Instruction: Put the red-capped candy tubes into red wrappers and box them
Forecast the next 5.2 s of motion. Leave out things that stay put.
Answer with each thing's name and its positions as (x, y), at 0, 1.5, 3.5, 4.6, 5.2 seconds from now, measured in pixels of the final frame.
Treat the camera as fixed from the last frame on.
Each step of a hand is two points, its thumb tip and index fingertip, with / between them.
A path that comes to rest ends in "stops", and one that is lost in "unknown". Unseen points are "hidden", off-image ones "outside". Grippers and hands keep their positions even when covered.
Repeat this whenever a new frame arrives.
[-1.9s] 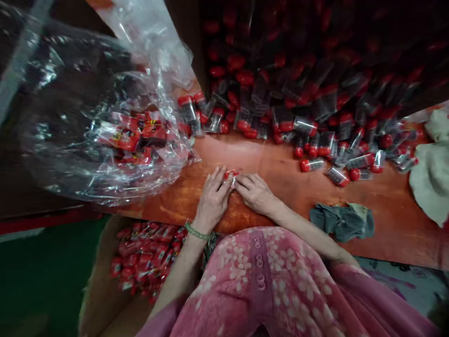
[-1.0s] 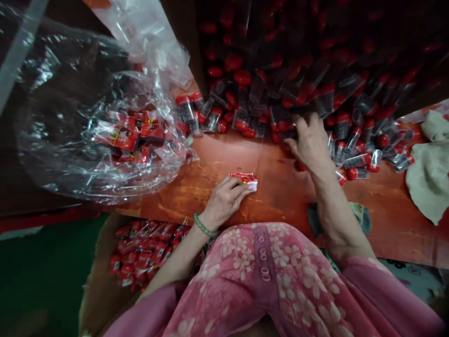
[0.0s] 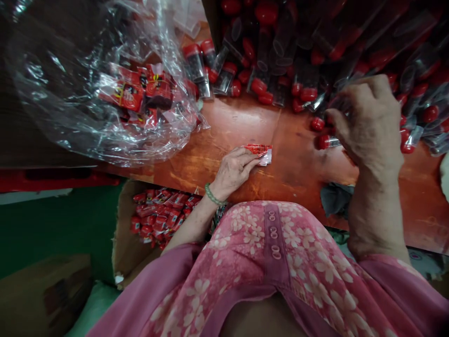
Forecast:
red candy wrapper: (261, 158) (254, 161) (254, 173) (229, 129) (221, 129)
red-capped candy tube: (338, 109) (278, 162) (271, 169) (253, 145) (245, 145)
left hand: (260, 162)/(260, 161) (262, 169)/(257, 167) (261, 159)/(255, 163) (239, 137)/(259, 142) (230, 129)/(246, 133)
right hand: (323, 111)/(327, 94) (282, 169)/(279, 160) (269, 171)/(266, 164) (253, 146)/(253, 143) (250, 150)/(248, 141)

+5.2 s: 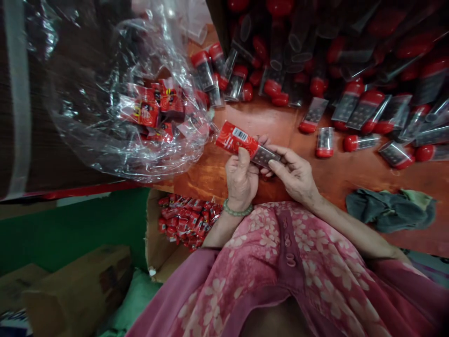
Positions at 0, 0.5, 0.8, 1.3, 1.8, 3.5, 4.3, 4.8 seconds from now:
red candy wrapper: (236, 140) (241, 139) (245, 145) (258, 147) (283, 156) (165, 232) hidden hidden
red-capped candy tube: (262, 155) (266, 157) (271, 160) (283, 169) (300, 173) (164, 227) hidden hidden
left hand: (246, 142)/(262, 140) (255, 142)/(264, 140) (263, 151)/(268, 146) (281, 155)/(278, 157) (308, 171)/(307, 159) (177, 228)/(174, 231) (274, 172)/(281, 167) (275, 168)/(274, 163)
right hand: (268, 162)/(264, 149) (268, 165)/(270, 158) (271, 171)/(274, 161) (280, 180)/(283, 170) (299, 181)/(296, 169) (280, 179)/(276, 162) (289, 172)/(279, 167) (316, 147)/(314, 127)

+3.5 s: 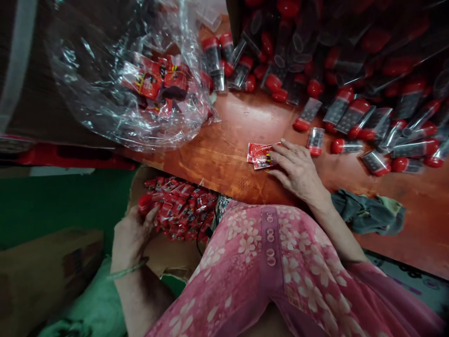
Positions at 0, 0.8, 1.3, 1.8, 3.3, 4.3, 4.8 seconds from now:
red candy wrapper: (264, 161) (267, 156) (268, 156) (267, 157) (270, 171) (273, 169) (274, 174)
red-capped candy tube: (315, 141) (315, 141) (312, 146) (308, 158) (293, 170) (301, 172) (290, 174)
left hand: (158, 208)/(155, 211) (264, 163)/(271, 160) (265, 158)/(265, 156) (260, 149)/(260, 152) (274, 172)/(267, 173) (273, 174)/(266, 175) (274, 175)/(265, 178)
right hand: (269, 171)/(267, 154) (277, 166)/(269, 160) (306, 146)/(306, 128) (316, 157)/(301, 151) (296, 175)/(287, 168) (296, 174)/(294, 176) (286, 177)/(295, 178)

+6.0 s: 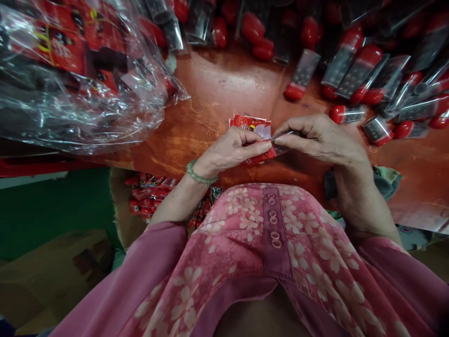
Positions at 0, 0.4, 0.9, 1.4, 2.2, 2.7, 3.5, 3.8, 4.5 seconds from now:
red candy wrapper: (260, 154) (256, 147) (242, 114) (244, 107) (273, 132) (259, 157) hidden hidden hidden
red-capped candy tube: (278, 140) (272, 143) (266, 131) (262, 136) (280, 146) (255, 149) hidden hidden hidden
red candy wrapper: hidden hidden hidden hidden hidden hidden (248, 137) (254, 134) (257, 132)
left hand: (277, 149)/(271, 156) (275, 155)/(268, 153) (255, 135)/(255, 141) (261, 132)/(266, 135) (290, 150)/(289, 155) (266, 169)/(274, 168) (241, 164)/(239, 143) (253, 145)/(260, 137) (256, 144)/(261, 135)
right hand: (273, 141)/(270, 146) (269, 143)/(269, 146) (277, 129)/(263, 127) (265, 146)/(262, 143) (275, 163)/(279, 152) (260, 190)/(267, 171) (258, 146)/(254, 143) (263, 143)/(259, 137) (263, 144)/(257, 135)

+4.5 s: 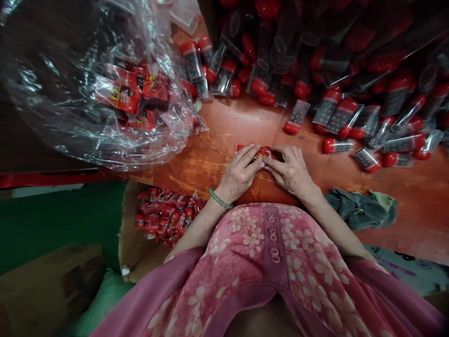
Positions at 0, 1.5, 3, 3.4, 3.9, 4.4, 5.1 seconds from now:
red candy wrapper: (261, 156) (260, 162) (266, 185) (266, 185) (261, 184) (265, 185) (279, 189)
red-capped candy tube: (297, 116) (300, 128) (287, 186) (289, 186) (289, 183) (287, 185) (293, 190)
left hand: (261, 167)/(265, 160) (258, 158)/(256, 160) (271, 187)/(263, 188) (272, 189)/(267, 188) (275, 190)/(269, 190) (276, 190)/(272, 194) (291, 196)/(278, 191)
right hand: (266, 167)/(261, 159) (287, 138)/(286, 129) (280, 191)/(269, 183) (281, 193)/(268, 191) (278, 193)/(269, 187) (277, 198)/(271, 182) (292, 196)/(285, 190)

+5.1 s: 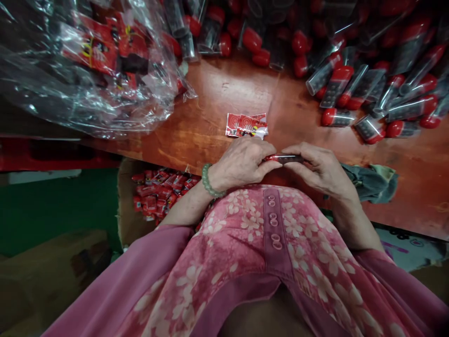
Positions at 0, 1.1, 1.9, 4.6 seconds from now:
red candy wrapper: (272, 159) (240, 108) (240, 99) hidden
red-capped candy tube: (287, 159) (264, 131) (259, 126) hidden
left hand: (284, 165)/(271, 163) (253, 114)/(257, 123) (257, 106)/(259, 117) (246, 172)/(244, 164)
right hand: (285, 165)/(279, 160) (266, 137)/(260, 131) (262, 131)/(263, 129) (253, 143)/(251, 132)

